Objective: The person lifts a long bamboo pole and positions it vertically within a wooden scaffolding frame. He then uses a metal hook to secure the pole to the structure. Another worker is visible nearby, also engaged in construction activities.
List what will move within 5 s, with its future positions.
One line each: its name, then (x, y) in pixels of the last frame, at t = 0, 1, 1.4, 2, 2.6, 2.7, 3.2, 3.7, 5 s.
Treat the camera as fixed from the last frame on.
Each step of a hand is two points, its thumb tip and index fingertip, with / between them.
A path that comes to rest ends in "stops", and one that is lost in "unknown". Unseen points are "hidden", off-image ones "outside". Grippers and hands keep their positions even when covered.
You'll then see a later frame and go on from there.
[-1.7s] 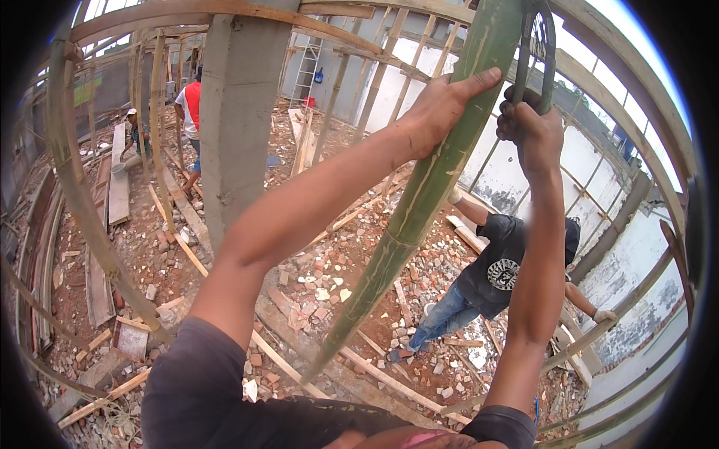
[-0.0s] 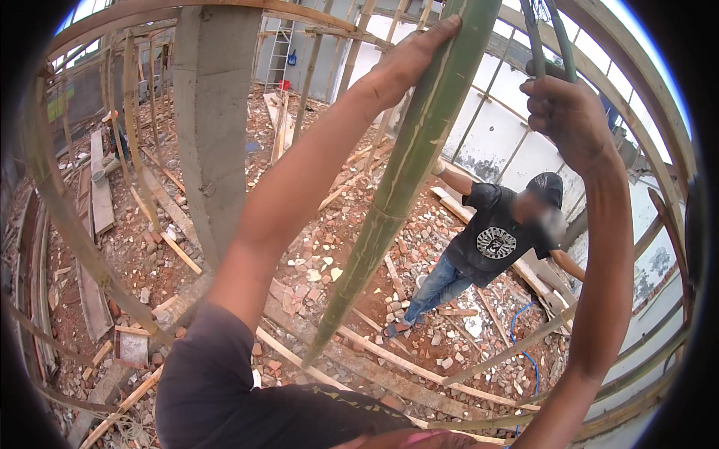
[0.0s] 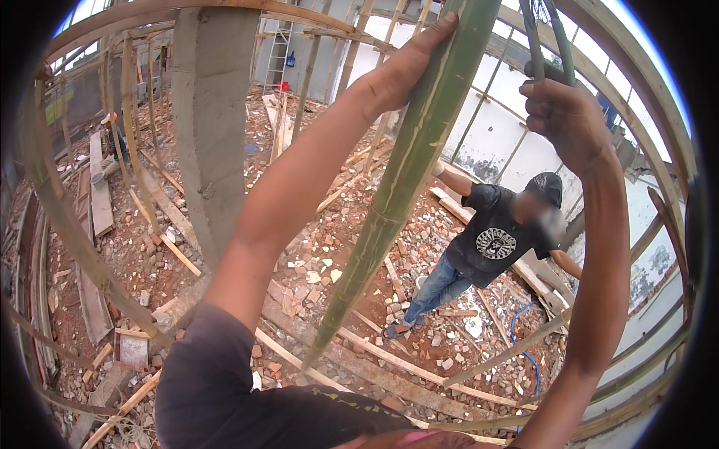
metal pincers: (547, 40) (574, 35) (555, 28) (531, 20) (526, 16) (522, 12) (572, 35) (587, 43) (541, 34)
left hand: (460, 29)/(456, 51) (598, 17)/(597, 32) (593, 15)/(592, 30) (448, 34)/(425, 35) (487, 50)/(470, 51) (467, 45)/(430, 29) outside/(585, 23) outside/(567, 11) (571, 23)/(567, 31)
right hand: (531, 94)/(526, 83) (592, 72)/(579, 78) (598, 74)/(604, 57) (512, 71)/(506, 62) (500, 62)/(497, 58) (502, 63)/(495, 60) (590, 75)/(564, 65) (571, 65)/(594, 58) (545, 89)/(531, 75)

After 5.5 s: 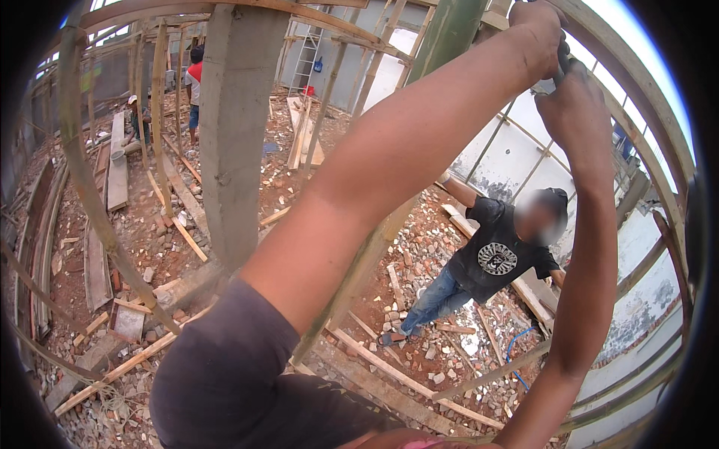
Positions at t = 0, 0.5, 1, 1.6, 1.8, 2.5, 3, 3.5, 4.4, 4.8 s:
metal pincers: (561, 56) (566, 58) (500, 36) (520, 58) (524, 65) (536, 112) (528, 35) (533, 34) (526, 34) (538, 48)
left hand: (556, 8)/(564, 26) (564, 25)/(555, 32) (442, 39)/(406, 24) (516, 6)/(509, 29) outside/(518, 22) outside/(468, 13) (473, 0)/(479, 31) (475, 2)/(481, 34) (503, 2)/(510, 46) outside/(547, 6)
right hand: (541, 86)/(564, 76) (545, 79)/(548, 89) (470, 83)/(469, 82) (536, 78)/(493, 69) (549, 93)/(494, 73) (522, 155)/(534, 104) (539, 84)/(530, 60) (542, 59)/(540, 62) (509, 51)/(522, 72) (538, 59)/(530, 55)

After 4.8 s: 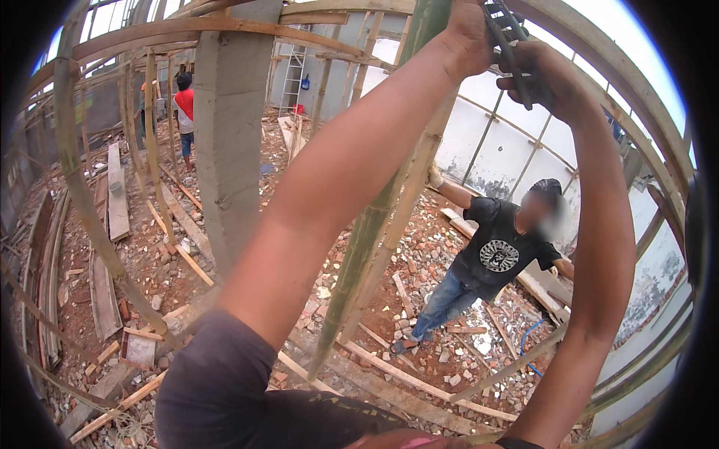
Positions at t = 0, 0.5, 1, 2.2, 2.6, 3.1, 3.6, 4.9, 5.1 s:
metal pincers: (509, 47) (535, 57) (437, 332) outside outside outside outside hidden hidden
left hand: outside/(513, 4) (524, 30)/(505, 30) (441, 329)/(442, 323) (276, 380)/(273, 385) (379, 446)/(385, 434) (291, 385)/(285, 380) (304, 341)/(291, 319) (350, 284)/(338, 272) (342, 289)/(331, 279)
right hand: (510, 58)/(502, 55) (519, 83)/(547, 56) (420, 351)/(432, 342) outside outside outside outside (404, 409)/(403, 407) (419, 446)/(417, 445)

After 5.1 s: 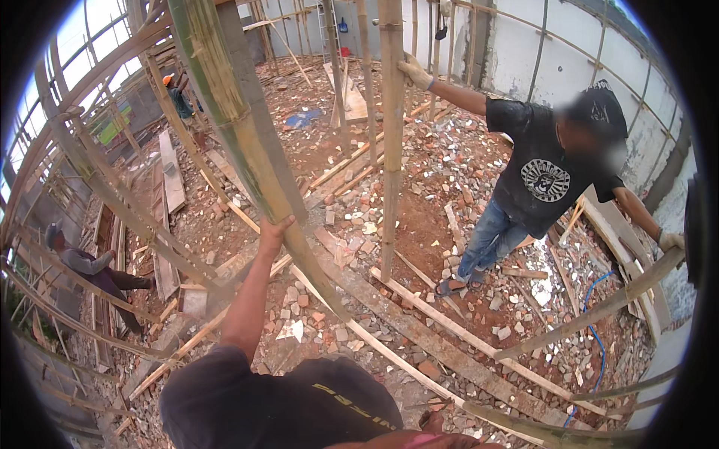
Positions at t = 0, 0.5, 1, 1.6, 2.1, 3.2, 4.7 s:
metal pincers: hidden (408, 442) (419, 427) (427, 417) (410, 441) (472, 229) hidden
left hand: (292, 216)/(288, 206) (273, 239)/(271, 230) (304, 364)/(299, 363) (322, 318)/(320, 325) (372, 332)/(367, 344) (471, 225)/(468, 233) (427, 144)/(426, 146)
right hand: (427, 413)/(426, 411) (402, 446)/(402, 445) (408, 437)/(408, 436) (418, 418)/(419, 418) (403, 442)/(401, 443) (473, 231)/(472, 230) (449, 164)/(449, 163)

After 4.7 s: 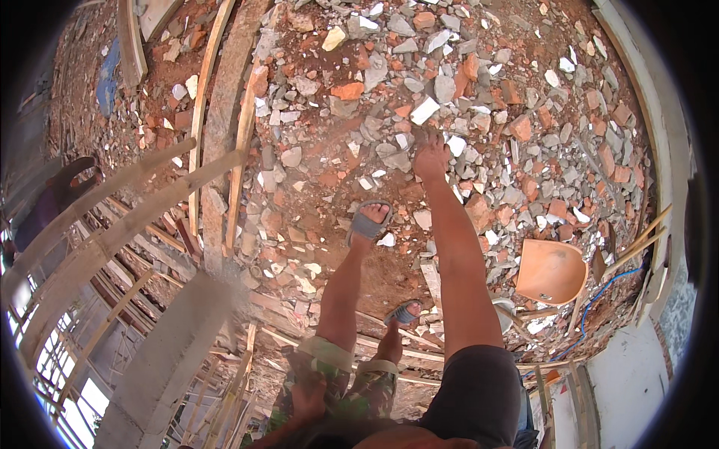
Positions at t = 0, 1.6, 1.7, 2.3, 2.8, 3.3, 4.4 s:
metal pincers: hidden (388, 441) (403, 448) outside outside (455, 448) outside
left hand: (321, 383)/(321, 380) (412, 443)/(410, 436) outside/(417, 445) outside outside/(443, 444) outside/(450, 443) outside/(420, 448)
right hand: (422, 146)/(420, 133) (387, 431)/(389, 423) (384, 433)/(386, 425) outside outside outside outside

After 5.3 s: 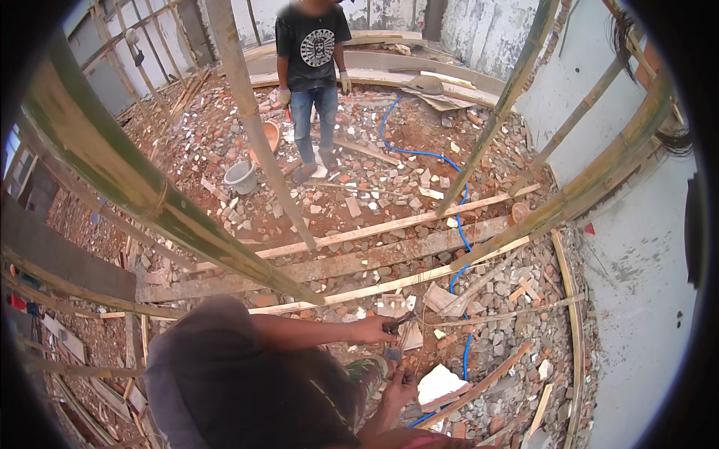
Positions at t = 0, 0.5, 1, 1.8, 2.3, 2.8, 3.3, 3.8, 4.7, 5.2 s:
metal pincers: (397, 323) (434, 296) (384, 273) (365, 236) (380, 245) (388, 246) (387, 248) (387, 253) (388, 265) (355, 270)
thin tie wire strands: (413, 335) (458, 300) (401, 263) (387, 226) (406, 228) (415, 234) (417, 246) (415, 246) (424, 250) (424, 236)
left hand: (400, 341)/(393, 333) (451, 304)/(446, 304) (403, 276)/(400, 274) (389, 239)/(381, 231) (407, 244)/(396, 230) (420, 251)/(406, 240) (412, 252)/(408, 255) (412, 253)/(410, 254) (400, 254)/(403, 257) (356, 248)/(362, 255)
right hand: (403, 367)/(396, 373) (463, 308)/(459, 312) (410, 278)/(407, 282) (399, 236)/(395, 241) (423, 235)/(414, 243) (428, 249)/(424, 254) (427, 257)/(423, 263) (429, 257)/(423, 264) (457, 238)/(453, 243) (491, 213)/(488, 210)

